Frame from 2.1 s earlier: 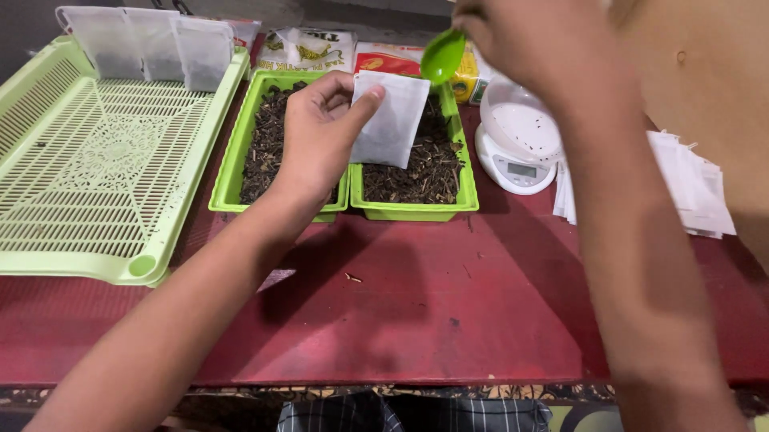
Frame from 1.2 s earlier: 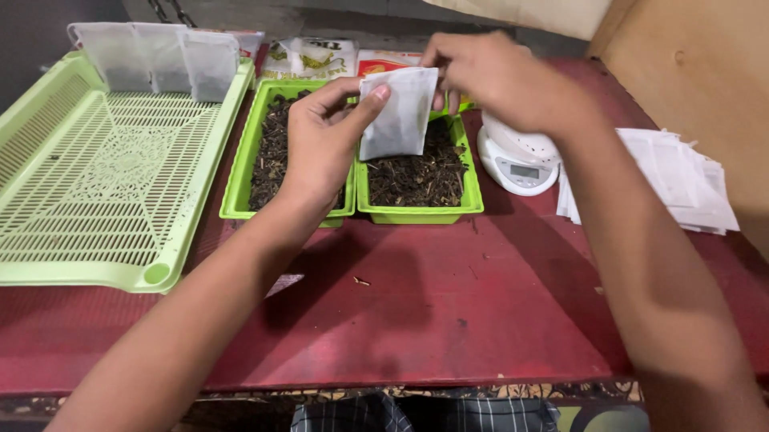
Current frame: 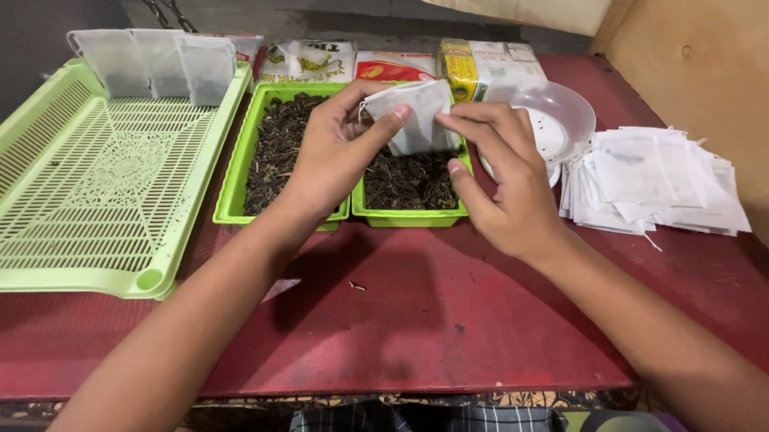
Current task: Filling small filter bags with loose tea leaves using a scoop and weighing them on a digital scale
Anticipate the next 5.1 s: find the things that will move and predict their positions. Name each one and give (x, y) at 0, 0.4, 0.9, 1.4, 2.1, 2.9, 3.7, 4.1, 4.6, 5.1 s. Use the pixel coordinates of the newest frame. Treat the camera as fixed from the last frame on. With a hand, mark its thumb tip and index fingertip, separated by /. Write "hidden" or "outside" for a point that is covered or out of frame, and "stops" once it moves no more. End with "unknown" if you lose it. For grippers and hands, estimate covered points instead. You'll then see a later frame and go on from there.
filled white filter bag: (416, 118) (427, 116) (425, 120) (430, 118) (432, 121) (447, 104) (450, 111) (450, 115) (449, 120) (446, 126)
left hand: (406, 114)/(406, 99) (404, 116)/(402, 112) (417, 134)/(422, 105) (432, 161)/(432, 117) (435, 157)/(429, 118) (434, 163)/(431, 139) (434, 160)/(435, 140) (434, 159)/(436, 139) (431, 157)/(435, 134) (430, 157)/(435, 123)
right hand: (455, 158)/(438, 118) (475, 145)/(456, 114) (460, 149)/(482, 123) (463, 142)/(496, 132) (449, 153)/(453, 142) (447, 150)/(455, 122) (437, 160)/(442, 126) (441, 162)/(445, 128) (446, 157)/(444, 131) (446, 155)/(448, 140)

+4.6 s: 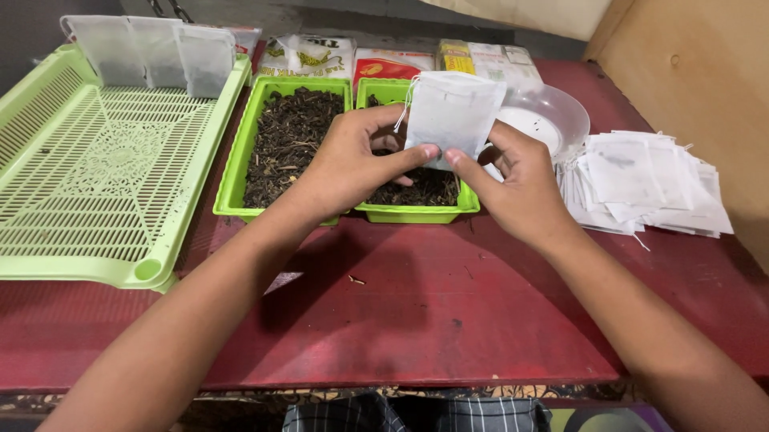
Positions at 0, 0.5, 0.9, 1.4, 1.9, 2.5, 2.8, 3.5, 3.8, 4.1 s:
filled white filter bag: (452, 119) (449, 124) (455, 113) (519, 87) (561, 88) (552, 121) (534, 125) stops
left hand: (433, 155)/(437, 132) (432, 155)/(437, 121) (438, 150)/(441, 117) (491, 116)/(482, 110) (527, 91)/(524, 85) (514, 114)/(522, 89) (513, 92)/(505, 70) (486, 142)/(480, 129) (478, 140)/(468, 141) (476, 140)/(476, 136)
right hand: (447, 156)/(447, 129) (448, 153)/(450, 139) (463, 143)/(469, 128) (520, 113)/(536, 94) (566, 110)/(583, 107) (565, 116)/(566, 141) (574, 109)/(566, 134) (578, 108)/(590, 120) (563, 107)/(566, 122) (571, 94)/(573, 118)

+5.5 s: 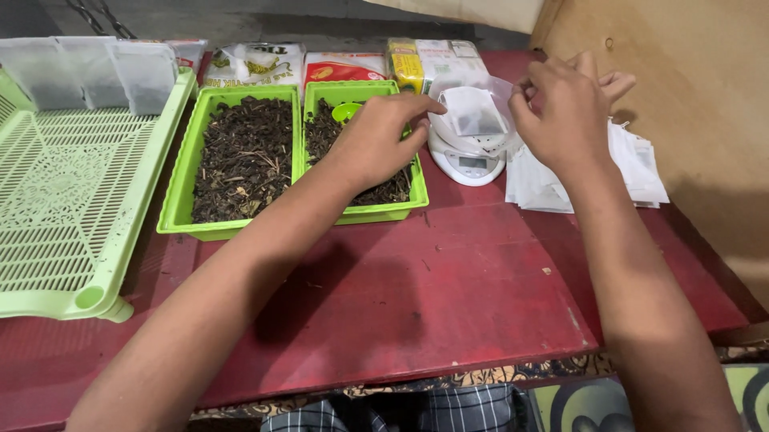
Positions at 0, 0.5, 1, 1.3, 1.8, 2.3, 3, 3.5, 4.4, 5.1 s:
right hand: (523, 89)/(527, 102) (531, 89)/(530, 101) (530, 91)/(530, 101) (527, 92)/(526, 107) (512, 81)/(502, 115) (507, 87)/(495, 111) (502, 89)/(493, 116) (502, 88)/(492, 115) (502, 90)/(493, 114) (497, 88)/(507, 134)

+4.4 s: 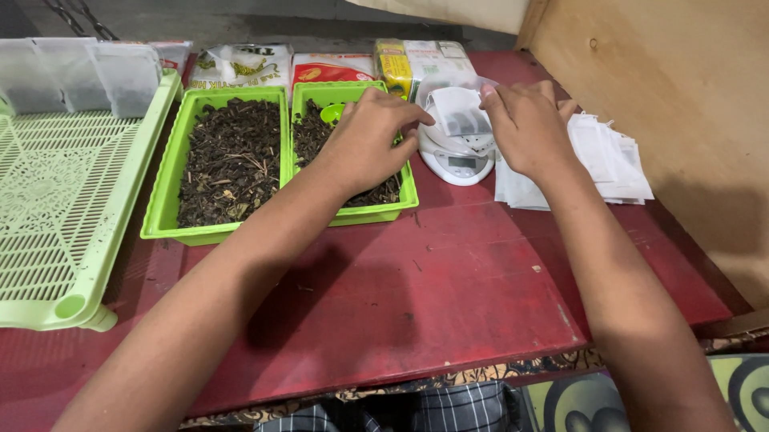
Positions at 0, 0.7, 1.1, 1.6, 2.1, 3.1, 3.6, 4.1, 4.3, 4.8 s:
filled white filter bag: (460, 112) (462, 109) (463, 109) (463, 109) (464, 109) (457, 85) (443, 58) (435, 93) (435, 98) (311, 131)
left hand: (412, 136)/(431, 123) (410, 135)/(429, 126) (412, 136)/(430, 124) (415, 135)/(432, 125) (415, 136)/(432, 125) (418, 136)/(428, 98) (423, 103)/(418, 74) (427, 87)/(409, 91) (431, 91)/(407, 92) (297, 123)/(308, 114)
right hand: (489, 89)/(480, 113) (484, 88)/(495, 133) (489, 88)/(493, 118) (489, 90)/(487, 116) (486, 91)/(483, 123) (506, 66)/(474, 81) (505, 55)/(470, 57) (444, 102)/(483, 74) (438, 108)/(468, 57) (331, 123)/(325, 108)

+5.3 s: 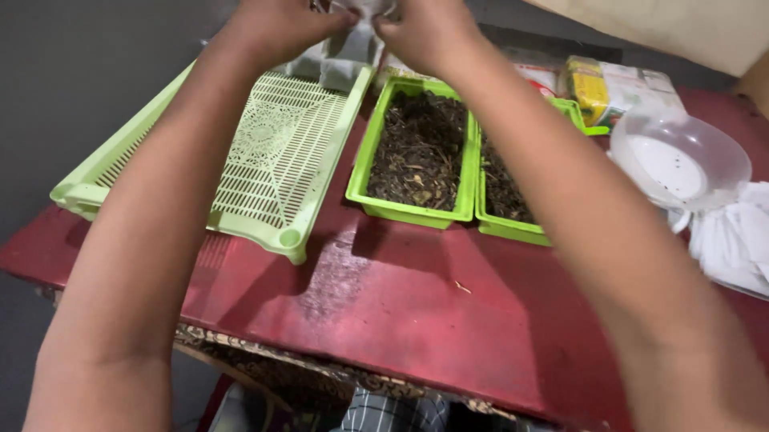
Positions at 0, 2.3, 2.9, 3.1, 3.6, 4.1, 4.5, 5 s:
filled white filter bag: (356, 24) (298, 58) (322, 55) stops
empty white filter bag: (745, 238) (745, 238) (745, 238) (745, 238) outside outside outside (739, 173)
left hand: (343, 22)/(326, 7) (311, 75)/(316, 72) (527, 84)/(533, 71) (708, 153)/(712, 144) outside outside outside outside
right hand: (380, 25)/(389, 15) (419, 23)/(421, 15) (759, 142)/outside outside outside outside outside outside

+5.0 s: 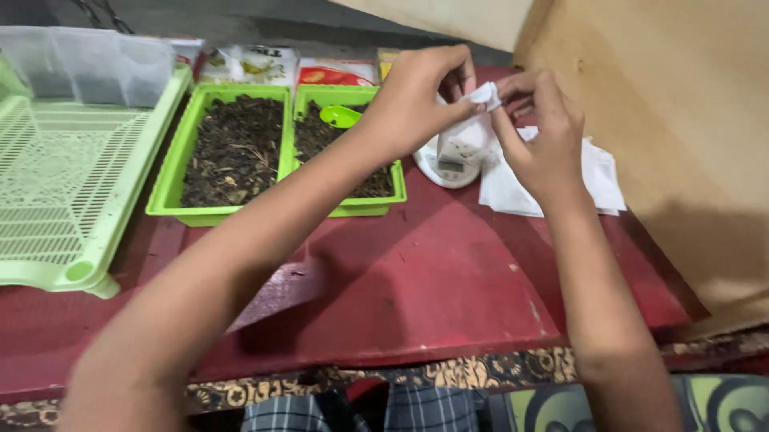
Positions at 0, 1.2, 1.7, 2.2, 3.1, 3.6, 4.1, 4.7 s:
green plastic scoop: (342, 116) (342, 116) (342, 116) (342, 116) (342, 116) (342, 116) (342, 116) (367, 113)
empty white filter bag: (469, 122) (290, 79) (288, 96) (279, 92) (298, 98) (295, 110) (290, 102) (273, 87)
left hand: (469, 107)/(466, 97) (289, 62)/(327, 83) (353, 146)/(339, 89) (347, 131)/(326, 80) (352, 151)/(333, 72) (352, 152)/(335, 95) (344, 131)/(333, 88) (319, 97)/(318, 97)
right hand: (496, 105)/(503, 90) (350, 96)/(345, 86) (358, 98)/(323, 113) (334, 108)/(320, 107) (349, 125)/(340, 106) (347, 126)/(336, 115) (348, 117)/(341, 107) (375, 115)/(365, 100)

